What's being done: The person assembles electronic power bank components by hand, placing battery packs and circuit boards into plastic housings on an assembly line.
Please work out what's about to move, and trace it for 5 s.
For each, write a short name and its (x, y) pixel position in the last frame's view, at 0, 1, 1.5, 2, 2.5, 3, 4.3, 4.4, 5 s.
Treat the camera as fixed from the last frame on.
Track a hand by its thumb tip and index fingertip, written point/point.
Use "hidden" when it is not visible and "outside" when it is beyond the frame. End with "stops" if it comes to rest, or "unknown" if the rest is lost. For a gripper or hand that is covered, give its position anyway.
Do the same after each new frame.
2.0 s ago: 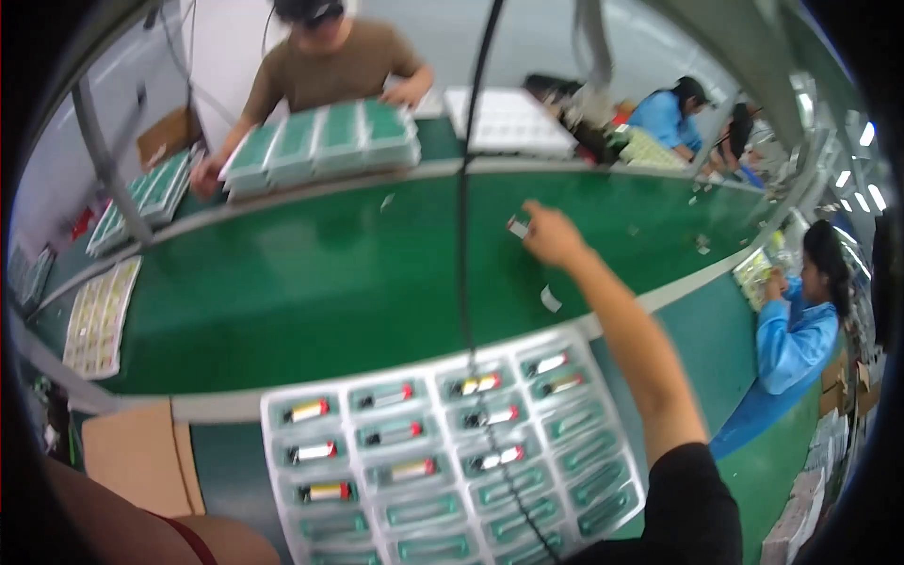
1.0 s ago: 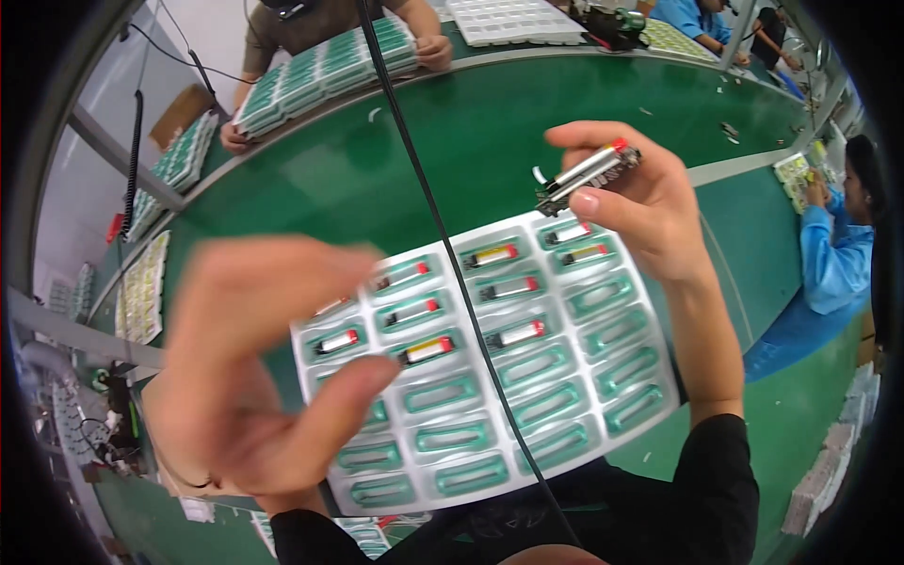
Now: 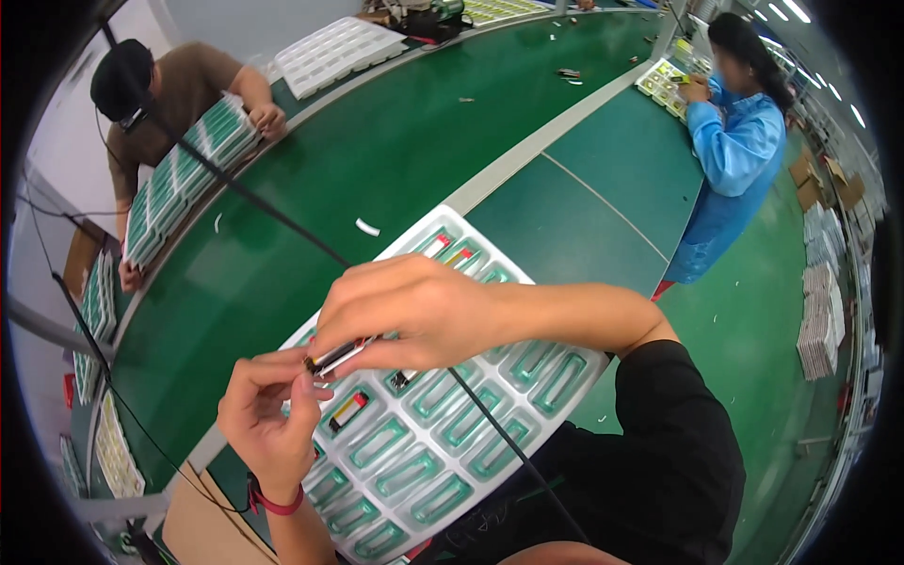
red-capped battery pack with circuit board: (339, 355) hidden hidden (385, 186) (359, 302) (374, 257) (341, 327) stops
green plastic housing: (474, 308) (474, 308) (402, 336) (297, 375) (257, 332) (283, 310) (326, 334) stops
left hand: (306, 375)/(295, 370) (323, 374)/(320, 341) (486, 304)/(476, 292) (322, 389)/(281, 338) (269, 373)/(236, 314) (232, 340)/(257, 286) (341, 353)/(306, 327) (342, 351)/(303, 325) (343, 344)/(305, 317)
right hand: (354, 368)/(327, 350) (410, 334)/(366, 298) (467, 257)/(432, 217) (397, 191)/(355, 160) (376, 327)/(343, 292) (383, 275)/(352, 226) (362, 323)/(345, 291) (361, 325)/(347, 292) (353, 319)/(341, 285)

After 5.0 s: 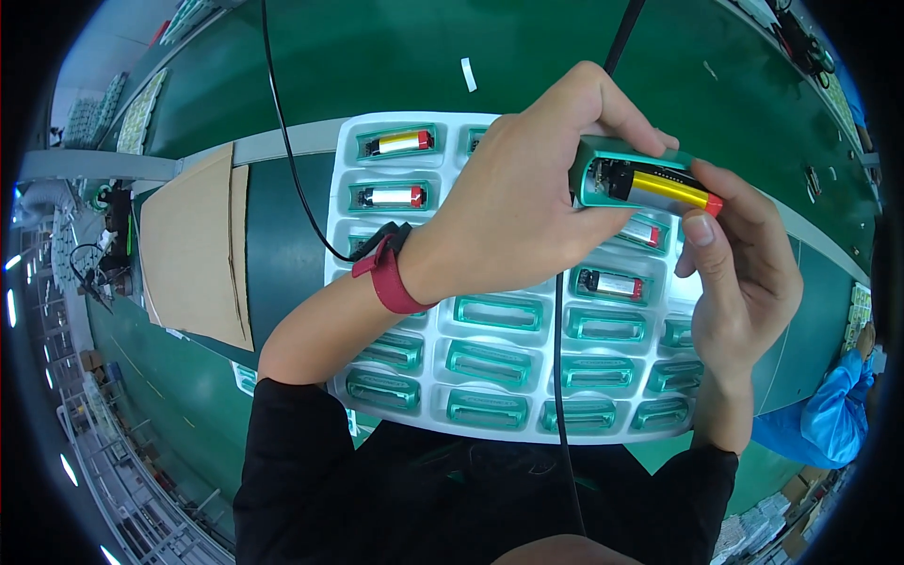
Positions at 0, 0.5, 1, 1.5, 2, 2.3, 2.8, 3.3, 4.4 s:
red-capped battery pack with circuit board: (655, 186) (636, 172) (583, 145) hidden hidden hidden (654, 206) (675, 215) (694, 199)
green plastic housing: (636, 175) (627, 166) (583, 145) (616, 151) (628, 210) (640, 206) (654, 248) (662, 256) (675, 245)
left hand: (624, 207)/(638, 142) (611, 200)/(620, 140) (563, 163)/(559, 123) (593, 163)/(601, 93) (589, 214)/(623, 173) (588, 205)/(625, 159) (587, 205)/(667, 142) (601, 196)/(665, 137) (600, 181)/(671, 127)
right hand: (691, 216)/(698, 164) (659, 208)/(686, 161) (616, 170)/(656, 166) (655, 195)/(659, 140) (649, 246)/(662, 200) (655, 254)/(672, 193) (690, 261)/(742, 244) (722, 252)/(759, 236) (722, 264)/(783, 253)

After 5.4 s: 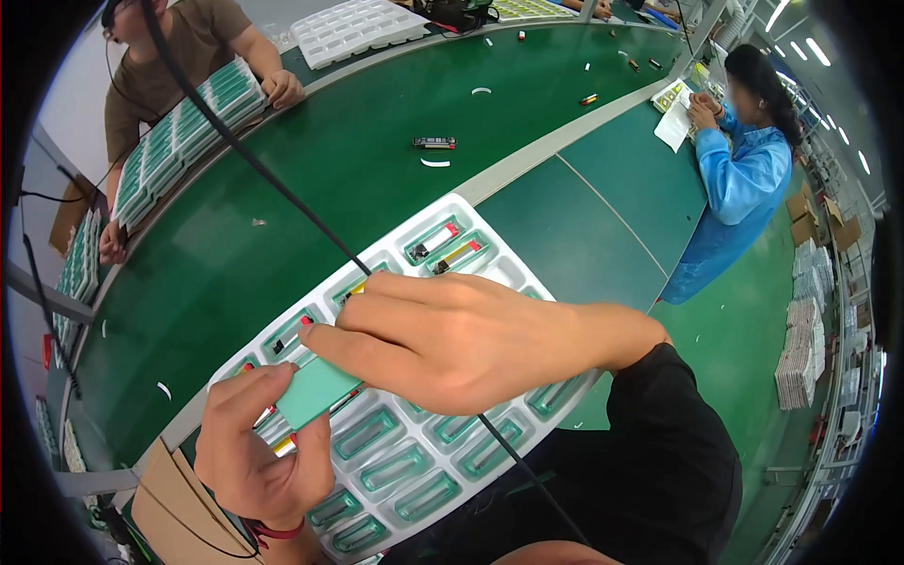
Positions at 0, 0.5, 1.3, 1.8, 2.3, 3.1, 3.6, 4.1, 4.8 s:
red-capped battery pack with circuit board: hidden hidden (385, 304) hidden hidden (483, 295) stops
green plastic housing: (319, 388) (302, 351) (346, 375) (336, 336) (500, 281) (484, 297) stops
left hand: (311, 400)/(277, 370) (286, 355)/(261, 326) (321, 340)/(284, 308) (303, 339)/(274, 314) (250, 475)/(187, 360) unknown
right hand: (382, 372)/(350, 333) (367, 331)/(317, 302) (382, 365)/(336, 359) (376, 303)/(342, 285) (513, 285)/(504, 266) (543, 133)/(555, 99) (556, 120)/(561, 100) (529, 129)/(527, 123) (549, 123)/(549, 110)

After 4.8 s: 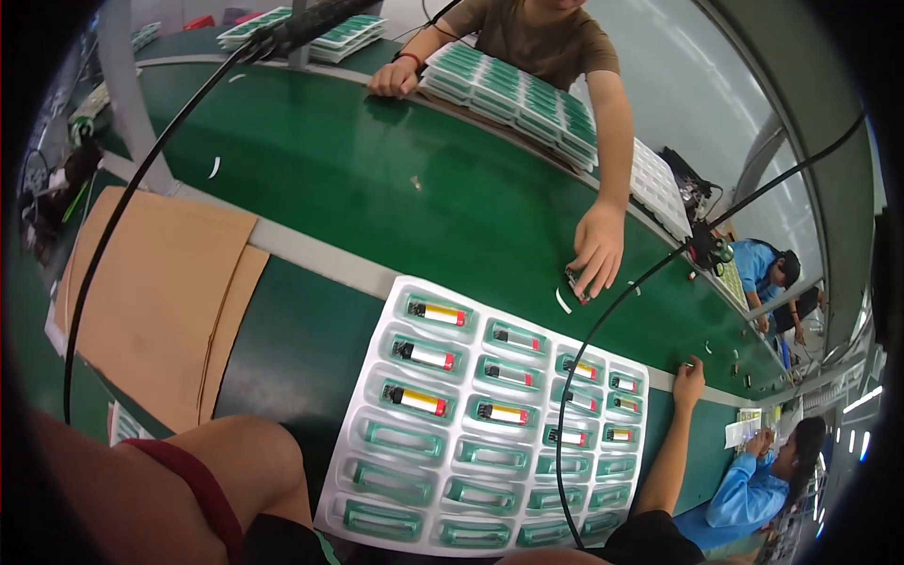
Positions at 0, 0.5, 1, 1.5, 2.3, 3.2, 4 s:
red-capped battery pack with circuit board: (746, 373) (746, 373) (746, 373) (746, 373) (752, 385) (607, 352) (521, 392)
green plastic housing: (401, 439) (401, 439) (401, 439) (401, 439) (353, 402) (577, 346) (559, 387)
left hand: (627, 152)/outside (604, 176)/(662, 6) (605, 296)/(667, 135) unknown
right hand: (684, 365)/(690, 357) (675, 356)/(681, 352) (677, 350)/(682, 344) (665, 347)/(673, 343) (662, 347)/(663, 352) (681, 367)/(654, 359) (642, 386)/(623, 349)

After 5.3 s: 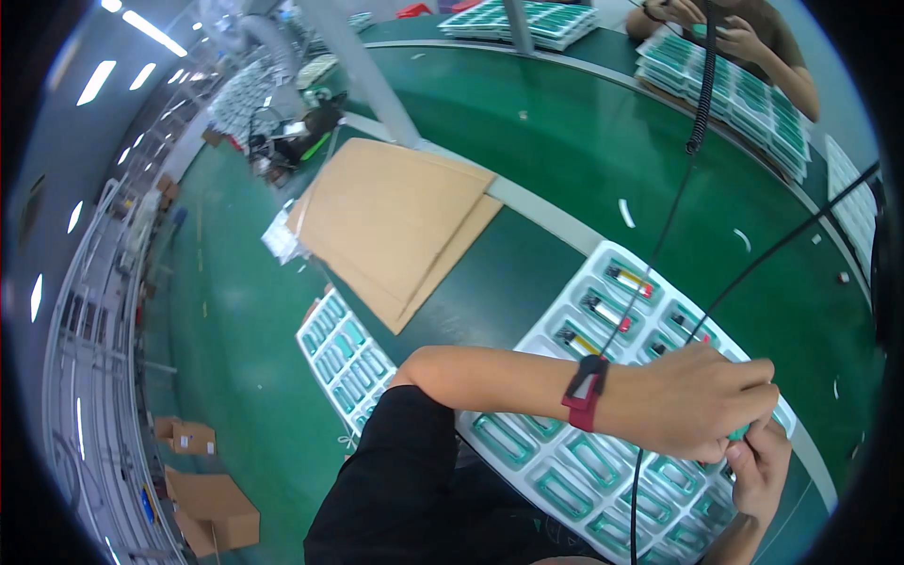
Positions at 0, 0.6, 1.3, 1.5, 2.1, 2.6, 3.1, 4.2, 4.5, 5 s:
red-capped battery pack with circuit board: hidden (782, 385) (801, 388) (784, 406) (753, 391) (745, 384) (748, 363) hidden hidden hidden
green plastic housing: (737, 431) (704, 324) (675, 332) (664, 325) (703, 360) (714, 371) (707, 350) (680, 317) (677, 329) (665, 327)
left hand: (725, 429)/(744, 403) (745, 312)/(766, 271) (719, 383)/(746, 341) (714, 377)/(742, 315) (731, 404)/(754, 354) (731, 405)/(753, 362) (734, 391)/(754, 351) (717, 345)/(726, 333) (702, 347)/(725, 335) (704, 353)/(734, 333)
right hand: (731, 442)/(731, 433) (784, 413)/(785, 368) (802, 419)/(810, 367) (787, 428)/(799, 375) (750, 420)/(778, 391) (744, 410)/(771, 385) (748, 381)/(778, 372) (743, 376)/(756, 359) (731, 371)/(750, 353) (721, 388)/(745, 367)

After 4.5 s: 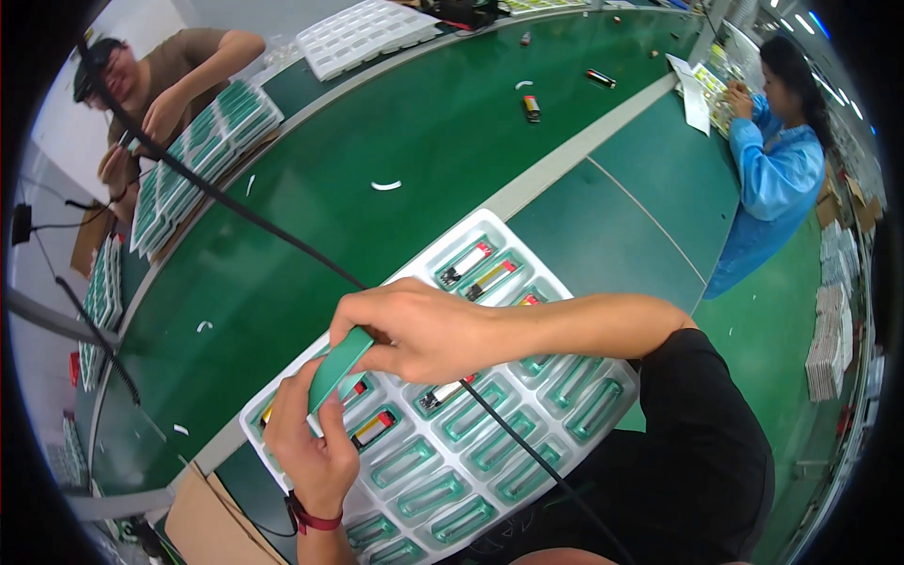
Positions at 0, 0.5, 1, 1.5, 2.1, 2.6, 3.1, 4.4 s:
red-capped battery pack with circuit board: hidden hidden (294, 393) (349, 410) hidden hidden hidden (369, 416)
green plastic housing: (339, 367) (325, 392) (317, 406) (358, 424) (320, 402) (314, 378) (315, 387) (396, 449)
left hand: (326, 397)/(319, 366) (321, 413)/(306, 374) (298, 392)/(267, 371) (342, 397)/(296, 396) (314, 416)/(286, 389) (310, 394)/(290, 368) (311, 393)/(291, 349) (370, 419)/(330, 376)
right hand: (358, 369)/(343, 340) (366, 397)/(346, 365) (380, 395)/(342, 376) (395, 414)/(369, 441) (378, 396)/(358, 365) (367, 369)/(351, 341) (362, 369)/(337, 342) (392, 441)/(352, 443)

